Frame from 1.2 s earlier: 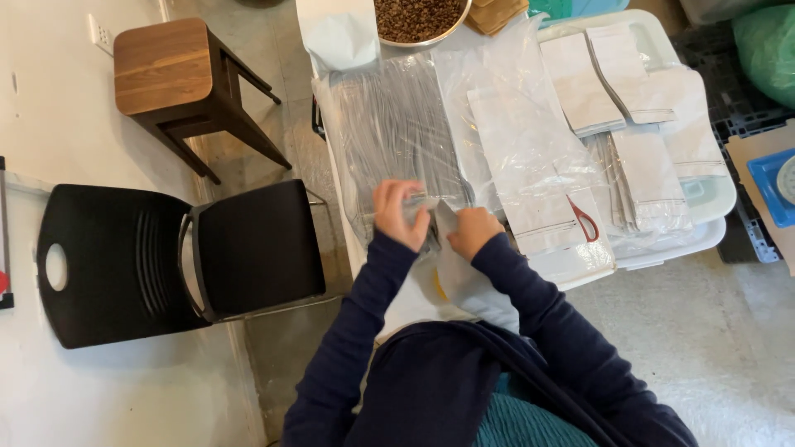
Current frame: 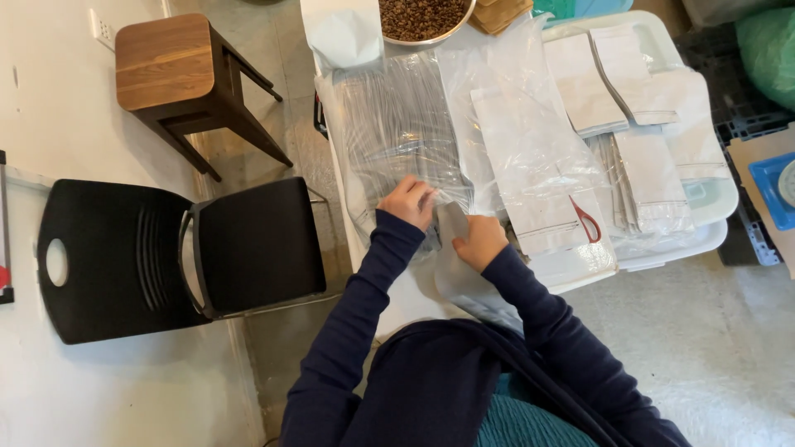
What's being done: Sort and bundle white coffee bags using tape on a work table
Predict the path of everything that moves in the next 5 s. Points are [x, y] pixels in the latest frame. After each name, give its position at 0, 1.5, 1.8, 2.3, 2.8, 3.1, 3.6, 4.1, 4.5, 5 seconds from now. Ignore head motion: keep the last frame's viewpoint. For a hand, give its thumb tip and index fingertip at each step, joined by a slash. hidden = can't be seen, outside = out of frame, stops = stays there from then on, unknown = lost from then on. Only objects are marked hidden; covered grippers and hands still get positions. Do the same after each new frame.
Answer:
white coffee bag: [470, 276] [513, 297] [513, 297] [501, 289] [476, 304] [474, 300] [474, 278] [470, 290] [452, 290] [448, 288]
left hand: [436, 193]/[428, 198] [431, 209]/[428, 204] [448, 231]/[445, 221] [451, 234]/[442, 220] [454, 229]/[441, 226] [442, 224]/[436, 231] [430, 205]/[424, 204] [443, 193]/[438, 199] [441, 199]/[437, 204] [442, 195]/[442, 198]
right hand: [454, 239]/[462, 230] [507, 275]/[516, 268] [503, 272]/[513, 267] [494, 262]/[506, 258] [466, 256]/[466, 248] [450, 238]/[451, 235] [448, 215]/[452, 212] [445, 224]/[455, 225] [443, 219]/[452, 224] [449, 223]/[452, 228]

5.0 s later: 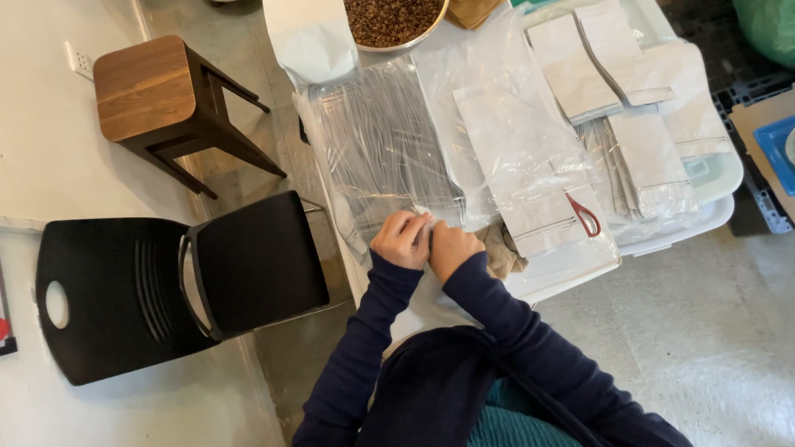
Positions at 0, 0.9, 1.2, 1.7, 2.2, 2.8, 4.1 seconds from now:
white coffee bag: [445, 305] [518, 301] [511, 300] [462, 312] [468, 313] hidden hidden
white coffee bag: hidden [426, 205] [423, 198] [428, 203] [433, 211] [454, 258] [447, 292]
left hand: [428, 216]/[428, 220] [422, 217]/[425, 223] [422, 222]/[426, 225] [425, 217]/[426, 220] [427, 234]/[427, 232] [433, 216]/[433, 216] [400, 277]/[402, 275]
right hand: [440, 239]/[444, 243] [431, 230]/[440, 240] [422, 230]/[431, 202] [425, 234]/[444, 206] [434, 250]/[446, 244] [478, 306]/[476, 266] [517, 361]/[489, 355]

